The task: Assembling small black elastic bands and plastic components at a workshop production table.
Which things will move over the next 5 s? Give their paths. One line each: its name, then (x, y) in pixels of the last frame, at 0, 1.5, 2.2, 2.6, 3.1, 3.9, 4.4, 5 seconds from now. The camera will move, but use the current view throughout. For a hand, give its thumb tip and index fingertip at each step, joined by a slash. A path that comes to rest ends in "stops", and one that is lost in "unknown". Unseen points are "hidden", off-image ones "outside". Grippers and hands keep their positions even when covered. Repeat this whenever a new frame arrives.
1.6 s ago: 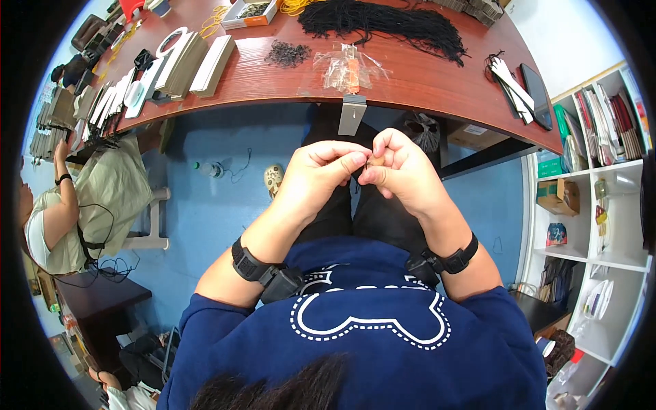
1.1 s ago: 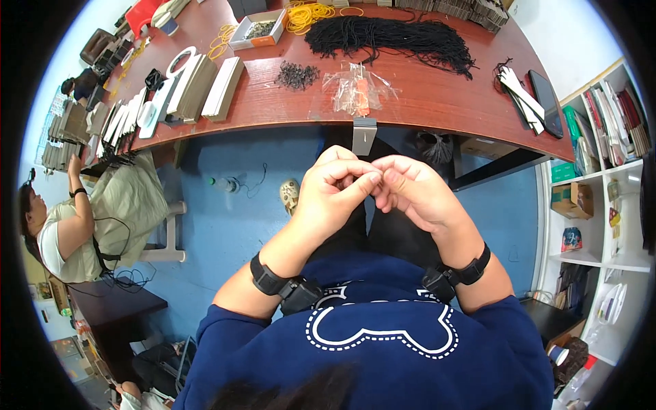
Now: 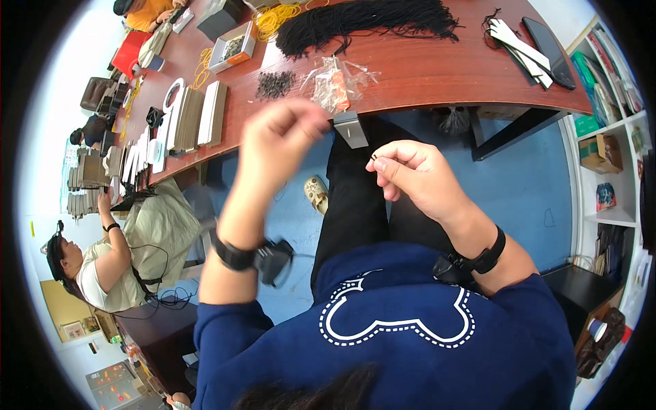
black elastic cord: (374, 159) (365, 184) (363, 170) (363, 179) (359, 198) (360, 186) (361, 183) (372, 187)
left hand: (319, 117)/(318, 114) (354, 186)/(361, 177) (355, 169)/(360, 166) (356, 175)/(358, 173) (363, 200)/(363, 204) (362, 194)/(359, 193) (359, 188)/(361, 185) (358, 196)/(355, 193)
right hand: (376, 163)/(369, 170) (367, 185)/(365, 189) (368, 181)/(365, 183) (374, 186)/(377, 188) (370, 198)/(366, 192) (369, 187)/(368, 183) (373, 189)/(366, 183) (372, 193)/(366, 185)

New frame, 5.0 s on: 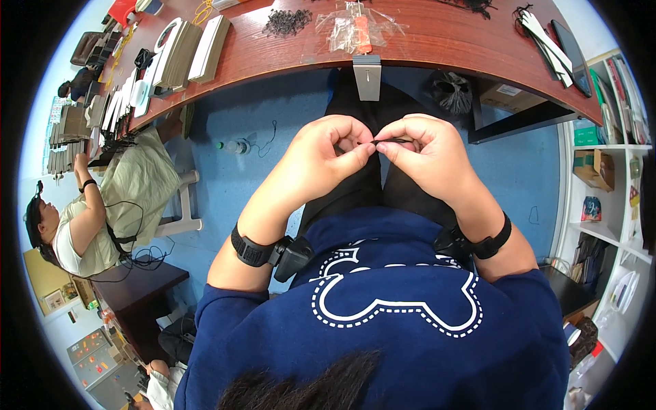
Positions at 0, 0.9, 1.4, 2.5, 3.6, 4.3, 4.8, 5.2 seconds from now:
white paper tag: (367, 83) (367, 83) (367, 83) (367, 83) (353, 96) (368, 117) (371, 123) (372, 145)
black elastic cord: (385, 141) (386, 137) (377, 142) (369, 111) (374, 90) (374, 94) (384, 92) (392, 124)
left hand: (369, 150)/(365, 147) (371, 141)/(370, 130) (368, 139)/(369, 133) (361, 133)/(362, 133) (357, 100)/(357, 75) (369, 117)/(374, 107) (370, 91)/(374, 95) (374, 114)/(388, 112)
right hand: (386, 149)/(380, 139) (382, 142)/(381, 137) (385, 143)/(380, 136) (382, 100)/(369, 100) (379, 107)/(379, 83) (382, 106)/(382, 120) (391, 104)/(396, 114) (394, 131)/(404, 139)

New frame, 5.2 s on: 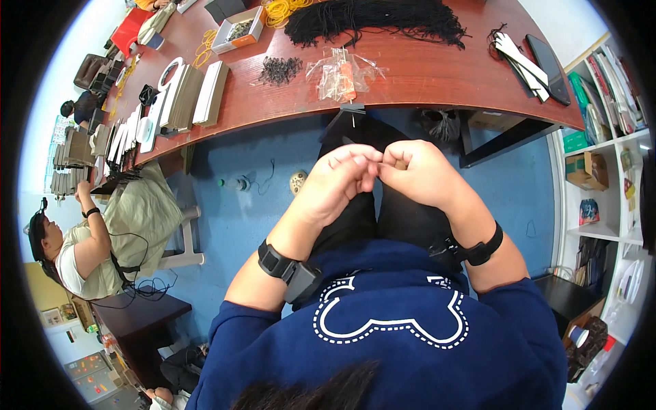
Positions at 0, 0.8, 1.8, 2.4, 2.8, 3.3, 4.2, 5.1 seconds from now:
white paper tag: (362, 184) (365, 223) (504, 53) (514, 60) stops
black elastic cord: (378, 163) (366, 176) (502, 32) hidden hidden hidden hidden hidden
white paper tag: hidden hidden (215, 75) (304, 114) (359, 148) (363, 131) hidden (354, 124)
black elastic cord: hidden hidden hidden hidden hidden (351, 44) (435, 82) (317, 95)
left hand: (361, 156)/(373, 153) (362, 167)/(360, 171) (224, 84)/(210, 77) (292, 120)/(291, 112) (353, 144)/(354, 139) (354, 133)/(352, 129) (417, 102)/(422, 105) (258, 76)/(266, 71)
right hand: (381, 170)/(390, 175) (367, 185)/(366, 193) (502, 63)/(510, 42) (391, 140)/(388, 131) (365, 137)/(370, 137) (358, 51)/(370, 48) (429, 115)/(431, 116) (482, 160)/(481, 163)

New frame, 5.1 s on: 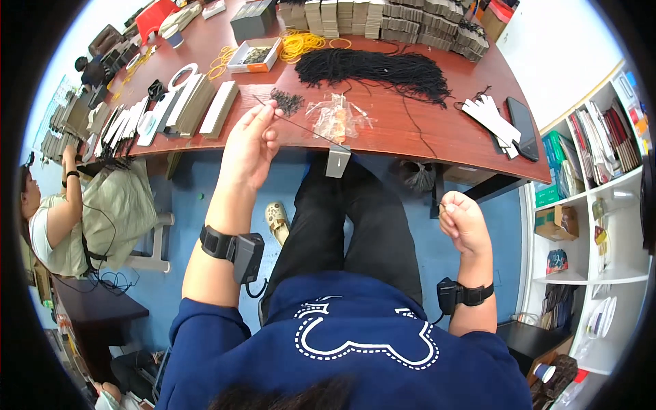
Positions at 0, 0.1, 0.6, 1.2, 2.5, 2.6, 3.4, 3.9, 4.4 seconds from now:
black elastic cord: (313, 133) (301, 148) (359, 202) (349, 193) (344, 216) (345, 221) (346, 216) (347, 211) (357, 199)
small black plastic fastener: hidden hidden hidden hidden hidden hidden hidden (268, 86) (289, 85)
left hand: (266, 105)/(273, 102) (257, 128)/(264, 124) (352, 208)/(355, 201) (347, 200)/(350, 196) (256, 93)/(256, 87) (265, 91)/(262, 89) (262, 89)/(262, 86) (264, 85)/(260, 84) (286, 89)/(282, 88)
right hand: (446, 206)/(445, 208) (449, 208)/(448, 212) (361, 205)/(361, 207) (359, 189)/(343, 197) (349, 210)/(346, 213) (350, 212)/(347, 216) (351, 211)/(346, 214) (355, 202)/(350, 207) (362, 197)/(357, 201)

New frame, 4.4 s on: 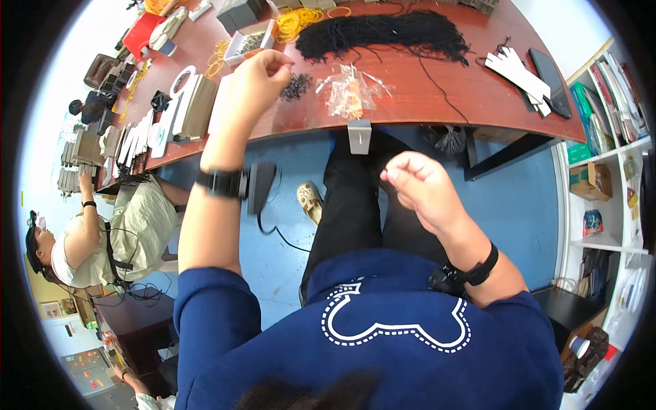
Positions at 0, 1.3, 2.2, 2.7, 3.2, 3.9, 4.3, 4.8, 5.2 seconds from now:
black elastic cord: (384, 176) (378, 180) (375, 182) (367, 188) (367, 208) (377, 190) (369, 198) (383, 189) (373, 186)
small black plastic fastener: (291, 65) (376, 177) (375, 182) hidden hidden hidden hidden hidden hidden
left hand: (288, 69)/(284, 69) (372, 183)/(361, 187) (368, 178)/(369, 168) (361, 172)/(363, 177) (371, 213)/(367, 211) (366, 199)/(362, 200) (366, 198)/(366, 197) (368, 198)/(363, 195) (363, 193)/(366, 185)
right hand: (390, 174)/(385, 178) (384, 175)/(389, 186) (381, 184)/(381, 184) (377, 194)/(379, 197) (375, 208)/(372, 202) (380, 195)/(377, 190) (379, 200)/(378, 194) (376, 198)/(379, 194) (376, 190)/(378, 187)

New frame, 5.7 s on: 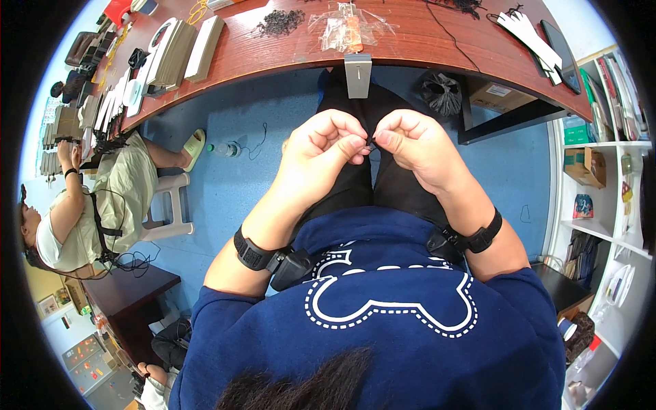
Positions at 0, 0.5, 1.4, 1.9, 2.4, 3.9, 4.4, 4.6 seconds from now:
left hand: (362, 138)/(362, 132) (364, 136)/(364, 132) (363, 143)/(359, 132) (360, 143)/(360, 135) (366, 154)/(367, 134) (361, 141)/(359, 136) stops

